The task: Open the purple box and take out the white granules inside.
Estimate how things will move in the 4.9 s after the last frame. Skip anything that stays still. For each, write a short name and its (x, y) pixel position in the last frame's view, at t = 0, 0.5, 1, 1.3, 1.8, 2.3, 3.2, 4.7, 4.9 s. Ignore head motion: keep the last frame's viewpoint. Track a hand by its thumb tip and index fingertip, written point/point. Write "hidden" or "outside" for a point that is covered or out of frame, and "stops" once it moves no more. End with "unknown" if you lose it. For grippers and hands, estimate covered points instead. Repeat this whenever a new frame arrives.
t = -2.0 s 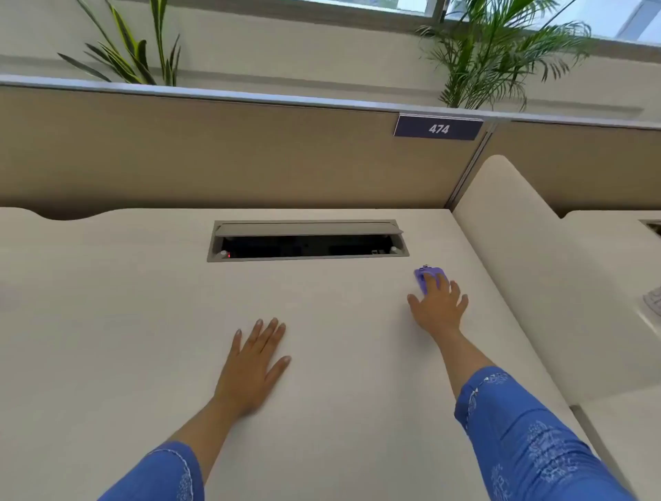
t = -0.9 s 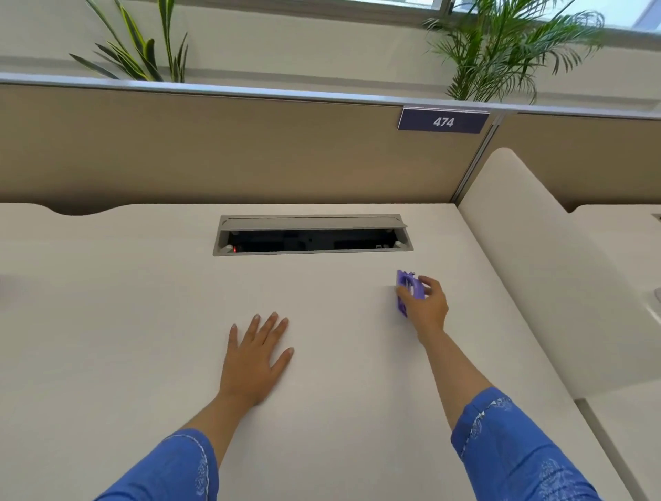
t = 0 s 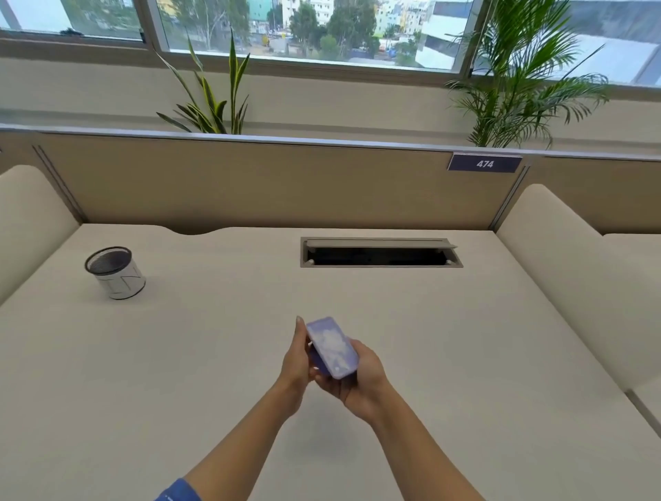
purple box-shaped hole punch: (329, 349) (261, 386) (222, 402) (212, 397) (225, 399) (238, 400) (249, 401) (231, 360) (231, 360)
translucent plastic lid: (333, 347) (256, 387) (214, 406) (202, 399) (211, 403) (228, 402) (236, 405) (214, 364) (215, 364)
left hand: (302, 316)/(331, 330) (247, 341)/(281, 370) (210, 360)/(236, 387) (200, 358)/(227, 374) (223, 354)/(240, 371) (242, 362)/(253, 375) (252, 359)/(269, 362) (230, 334)/(239, 352) (230, 336)/(243, 352)
right hand: (337, 342)/(318, 345) (275, 367)/(280, 403) (239, 391)/(258, 416) (233, 378)/(231, 380) (220, 380)/(223, 365) (248, 366)/(245, 361) (234, 360)/(238, 363) (215, 396)/(218, 387) (221, 392)/(221, 388)

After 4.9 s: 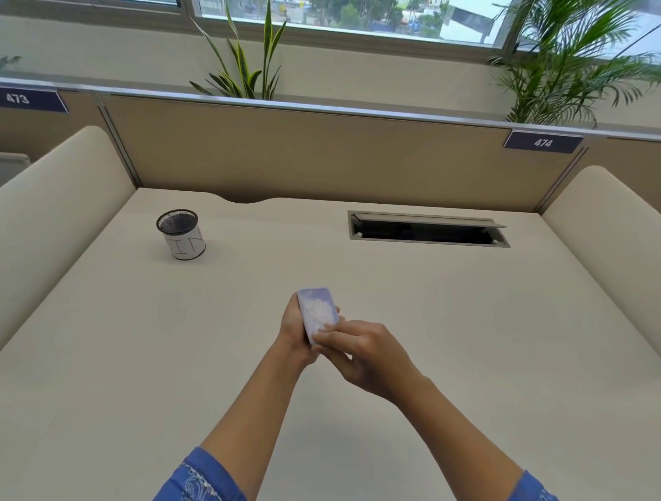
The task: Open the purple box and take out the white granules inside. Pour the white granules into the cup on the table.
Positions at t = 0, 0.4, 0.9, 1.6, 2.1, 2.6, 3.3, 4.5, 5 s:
purple box-shaped hole punch: (318, 315) (314, 315) (317, 310) (313, 313) (298, 321) (284, 328) (281, 309) (156, 206) (152, 195)
translucent plastic lid: (319, 314) (321, 313) (340, 296) (357, 302) (359, 342) (351, 368) (349, 375) hidden hidden
white granules: hidden (309, 323) (315, 311) (312, 314) (296, 322) (283, 328) (280, 311) (163, 209) (160, 199)
left hand: (312, 294)/(330, 308) (306, 287)/(324, 303) (305, 285)/(324, 294) (297, 287)/(324, 298) (285, 297)/(306, 305) (271, 302)/(294, 313) (261, 286)/(288, 291) (121, 190)/(159, 199) (127, 181)/(144, 182)
right hand: (322, 340)/(320, 337) (329, 331)/(328, 323) (356, 314)/(356, 309) (379, 316)/(374, 320) (376, 355)/(372, 360) (370, 386)/(368, 389) (327, 310)/(322, 315) (184, 202)/(175, 201) (178, 190)/(176, 194)

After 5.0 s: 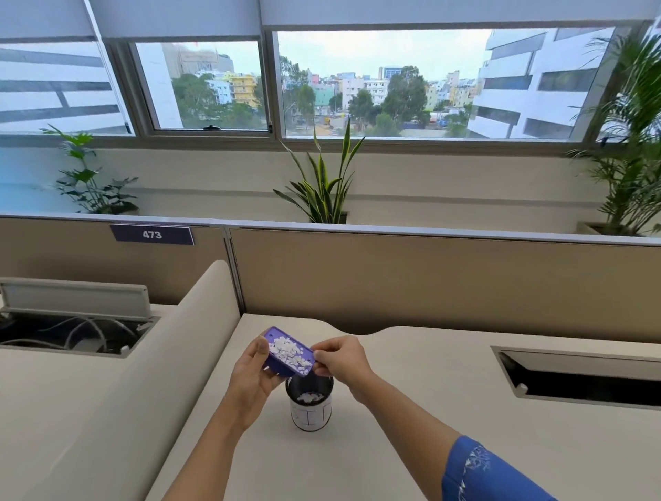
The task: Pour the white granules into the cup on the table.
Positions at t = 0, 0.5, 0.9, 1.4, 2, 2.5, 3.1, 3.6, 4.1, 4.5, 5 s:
white granules: (289, 353) (296, 366) (295, 369) (296, 369) (300, 375) (308, 398) stops
left hand: (265, 342)/(276, 335) (269, 346)/(270, 334) (271, 347)/(272, 334) (277, 349)/(275, 329) (285, 352)/(283, 330) (290, 358)/(288, 334) (293, 357)/(291, 332) (294, 354)/(293, 329) (278, 344)/(277, 327) (251, 342)/(263, 328) (281, 338)/(282, 318)
right hand: (317, 347)/(313, 351) (315, 363)/(306, 360) (318, 370)/(308, 367) (322, 372)/(310, 368) (323, 377)/(307, 367) (317, 374)/(302, 356) (320, 377)/(307, 367) (314, 381)/(302, 368) (319, 378)/(305, 366) (315, 370)/(299, 358) (318, 373)/(302, 358)

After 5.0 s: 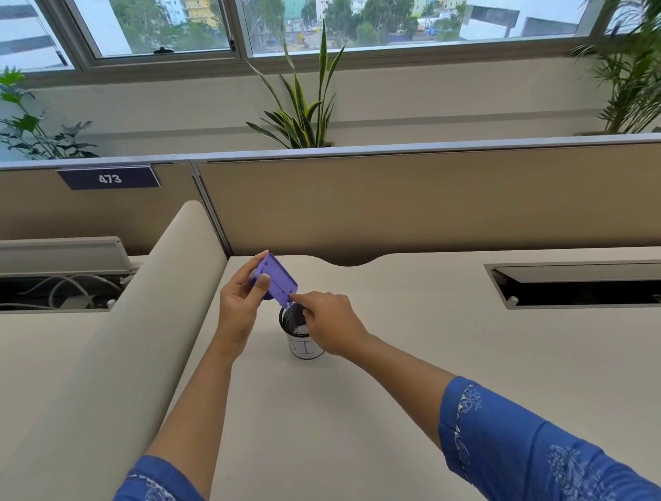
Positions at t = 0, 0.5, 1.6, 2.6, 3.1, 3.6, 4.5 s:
purple box-shaped hole punch: (275, 280) (290, 280) (312, 305) (306, 299) (278, 283) (276, 283) (296, 314)
left hand: (267, 274)/(266, 254) (297, 284)/(297, 255) (313, 320)/(332, 294) (310, 316)/(322, 284) (264, 278)/(265, 257) (254, 275)/(260, 258) (269, 307)/(274, 291)
right hand: (311, 305)/(293, 293) (315, 310)/(300, 301) (342, 306)/(317, 303) (350, 267)/(323, 290) (346, 263)/(315, 284) (334, 268)/(312, 284) (341, 303)/(329, 306)

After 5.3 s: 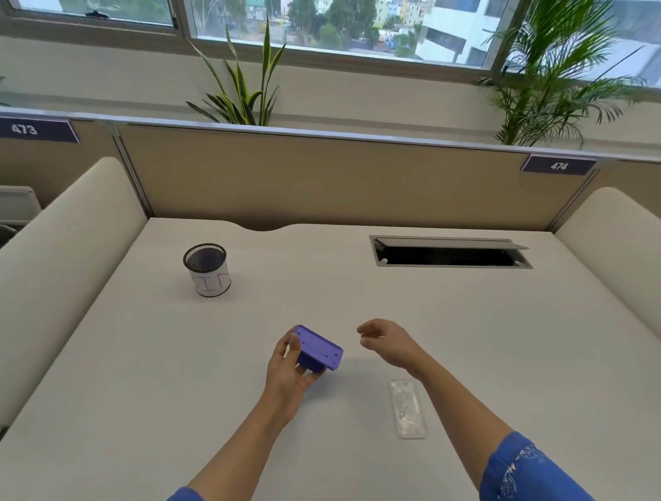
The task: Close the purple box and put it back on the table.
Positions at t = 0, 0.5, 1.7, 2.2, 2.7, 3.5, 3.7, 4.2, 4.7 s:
purple box-shaped hole punch: (317, 349) (356, 386) (406, 387) (415, 366) (427, 364) (434, 370) (435, 372) (436, 364) (459, 356)
translucent plastic lid: (407, 409) (407, 409) (466, 377) (458, 378) (449, 373) (465, 379) (465, 381) (464, 373) hidden
left hand: (298, 336)/(303, 331) (340, 372)/(342, 365) (383, 363)/(391, 353) (393, 341)/(405, 326) (403, 339)/(412, 318) (410, 344)/(425, 328) (408, 346)/(421, 328) (407, 351)/(418, 330) (420, 335)/(426, 315)
right hand: (361, 339)/(357, 332) (394, 410)/(397, 384) (456, 348)/(446, 350) (447, 351)/(444, 354) (438, 347)/(440, 356) (443, 352)/(448, 336) (444, 354)/(452, 335) (428, 392)/(430, 337) (468, 345)/(447, 328)

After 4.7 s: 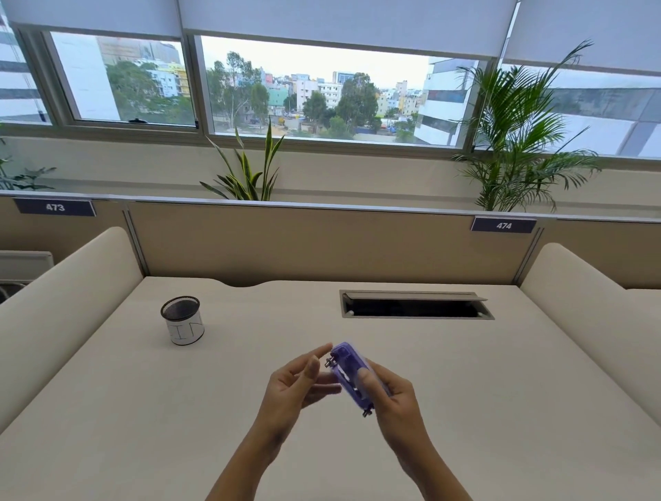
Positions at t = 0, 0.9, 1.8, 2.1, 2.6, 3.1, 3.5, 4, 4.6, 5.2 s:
purple box-shaped hole punch: (352, 377) (345, 373) (330, 359) (332, 356) (344, 350) (337, 357) (329, 365) (323, 365) (335, 370) (461, 358)
left hand: (316, 357)/(330, 343) (317, 355)/(322, 350) (302, 353)/(304, 343) (300, 353)/(304, 341) (327, 353)/(335, 342) (335, 363)/(322, 344) (331, 368)/(318, 351) (323, 366)/(312, 352) (336, 372)/(331, 354) (410, 383)/(387, 354)
right hand: (359, 367)/(345, 353) (359, 366)/(348, 348) (375, 345)/(353, 338) (355, 367)/(354, 354) (365, 369)/(359, 362) (359, 377)/(352, 369) (350, 381)/(347, 377) (362, 371)/(364, 362) (351, 376)/(352, 370) (472, 358)/(472, 355)

